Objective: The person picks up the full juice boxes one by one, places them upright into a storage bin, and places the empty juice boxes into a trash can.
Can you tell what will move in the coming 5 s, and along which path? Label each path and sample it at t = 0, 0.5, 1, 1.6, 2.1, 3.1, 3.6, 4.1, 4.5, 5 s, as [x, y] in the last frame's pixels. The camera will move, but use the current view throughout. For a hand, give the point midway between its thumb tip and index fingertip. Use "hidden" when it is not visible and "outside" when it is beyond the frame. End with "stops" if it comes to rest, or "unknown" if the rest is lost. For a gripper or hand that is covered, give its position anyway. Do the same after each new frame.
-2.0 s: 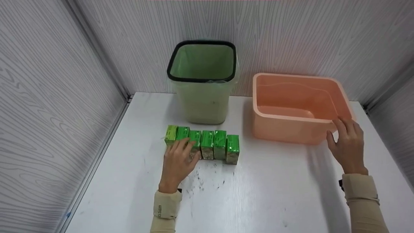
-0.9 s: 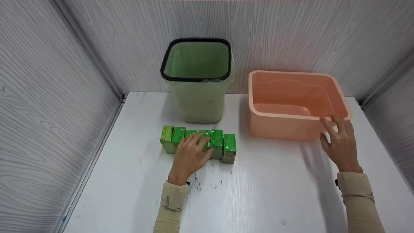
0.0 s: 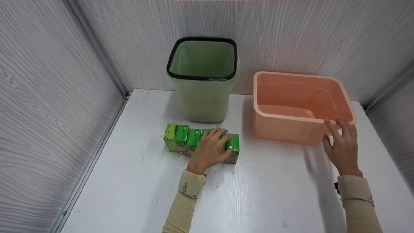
green juice box: [233, 148] [233, 148] [233, 148] [237, 148] [242, 146] [254, 141] [258, 132] [262, 123] [264, 114] [264, 105]
left hand: [230, 139] [236, 140] [236, 142] [239, 147] [242, 146] [246, 142] [246, 137] [248, 129] [251, 121] [251, 112]

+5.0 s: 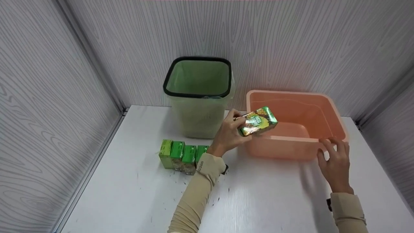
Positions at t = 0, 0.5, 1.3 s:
green juice box: [257, 122] [259, 117] [265, 118]
left hand: [245, 128] [248, 122] [258, 119]

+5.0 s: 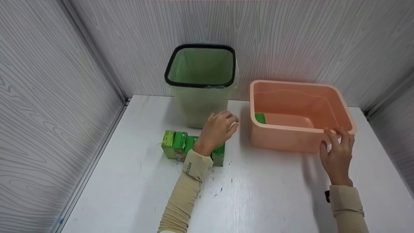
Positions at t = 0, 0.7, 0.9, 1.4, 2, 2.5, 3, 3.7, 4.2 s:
left hand: [235, 121] [218, 126] [215, 129] [213, 135] [210, 141] stops

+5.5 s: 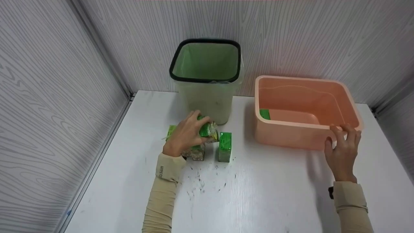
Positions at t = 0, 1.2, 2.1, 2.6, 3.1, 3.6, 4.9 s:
green juice box: [208, 130] [216, 121] [232, 121] [242, 121] [246, 118] [254, 115] [271, 109]
left hand: [208, 127] [207, 124] [220, 125] [232, 123] [236, 119] [242, 116] [260, 108]

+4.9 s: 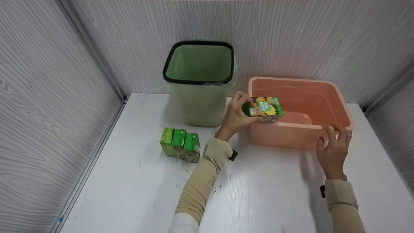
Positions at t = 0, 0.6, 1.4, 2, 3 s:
green juice box: [265, 109] [270, 107] [273, 111] [274, 114] [277, 117]
left hand: [254, 109] [264, 105] [275, 108] [274, 111] [274, 118]

